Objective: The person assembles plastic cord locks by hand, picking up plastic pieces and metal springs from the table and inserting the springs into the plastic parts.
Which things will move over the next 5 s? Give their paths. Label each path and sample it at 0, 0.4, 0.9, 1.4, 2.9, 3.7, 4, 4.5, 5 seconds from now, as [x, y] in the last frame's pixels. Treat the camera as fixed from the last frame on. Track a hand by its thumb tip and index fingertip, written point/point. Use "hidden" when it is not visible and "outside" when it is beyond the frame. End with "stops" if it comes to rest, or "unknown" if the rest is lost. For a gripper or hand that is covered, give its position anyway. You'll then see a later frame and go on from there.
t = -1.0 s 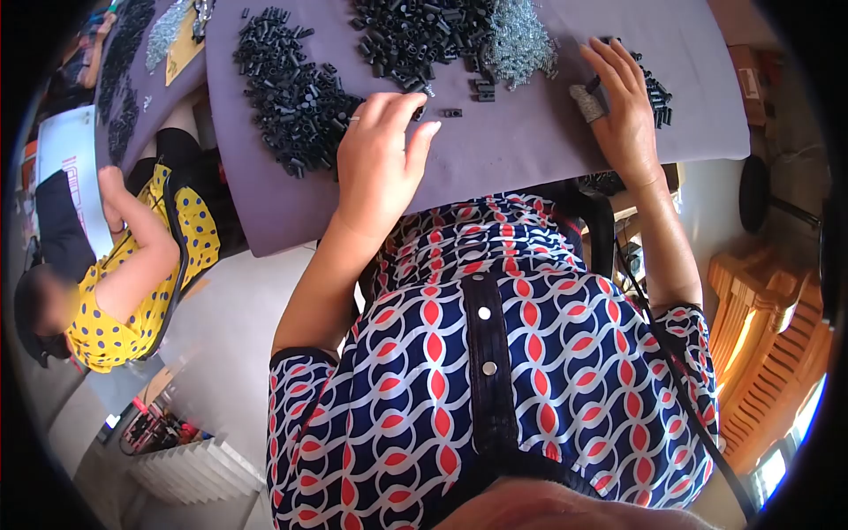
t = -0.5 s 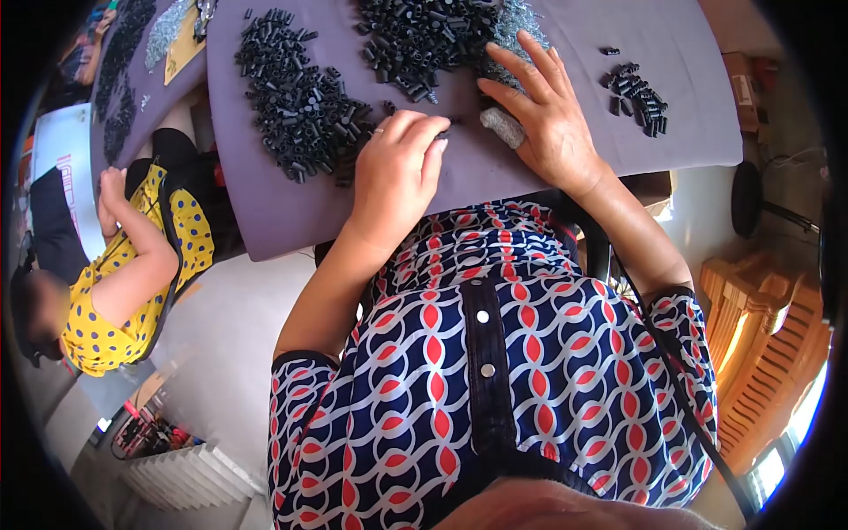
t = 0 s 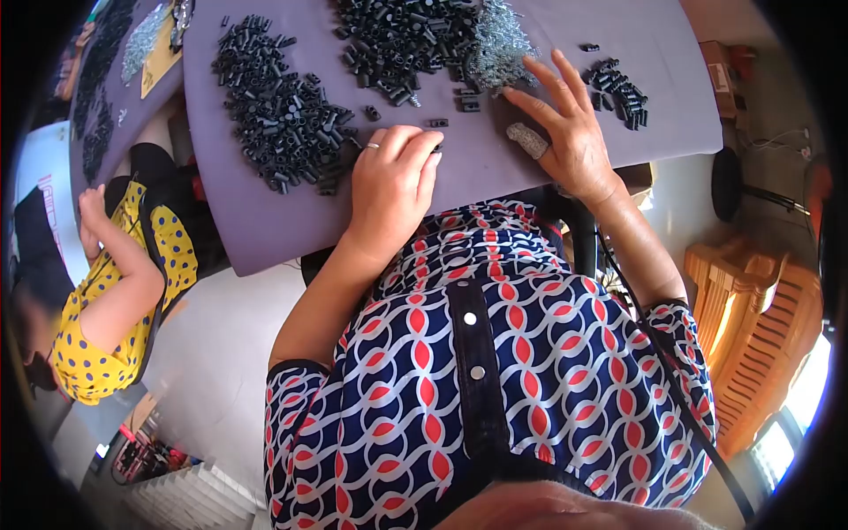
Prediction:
black plastic cord lock housing: [437, 147] [435, 148] [436, 147] [436, 149] [458, 158] [447, 162] [443, 163] [427, 156] [429, 155]
small metal spring: hidden hidden [513, 103] hidden [470, 159] hidden hidden [430, 158] [433, 156]
left hand: [433, 154]/[437, 137] [432, 154]/[435, 138] [434, 155]/[436, 138] [435, 155]/[435, 140] [461, 166]/[459, 154] [454, 195]/[453, 183] [431, 168]/[443, 163] [418, 162]/[428, 157] [422, 162]/[430, 158]
right hand: [530, 129]/[512, 97] [529, 135]/[511, 105] [531, 128]/[524, 103] [536, 111]/[521, 98] [481, 171]/[486, 152] [467, 190]/[468, 173] [463, 180]/[454, 154] [423, 84]/[418, 75] [430, 93]/[419, 86]

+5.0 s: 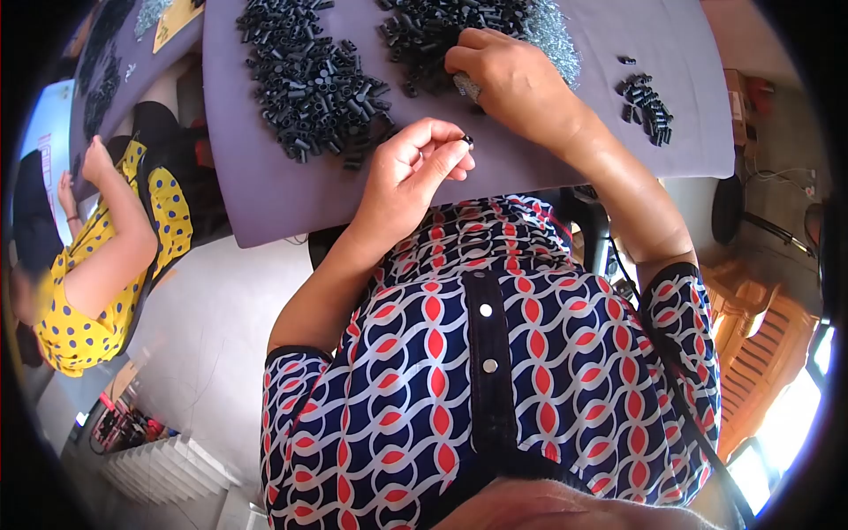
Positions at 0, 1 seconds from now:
right hand: [471, 77]/[462, 69] [501, 146]/[475, 124]

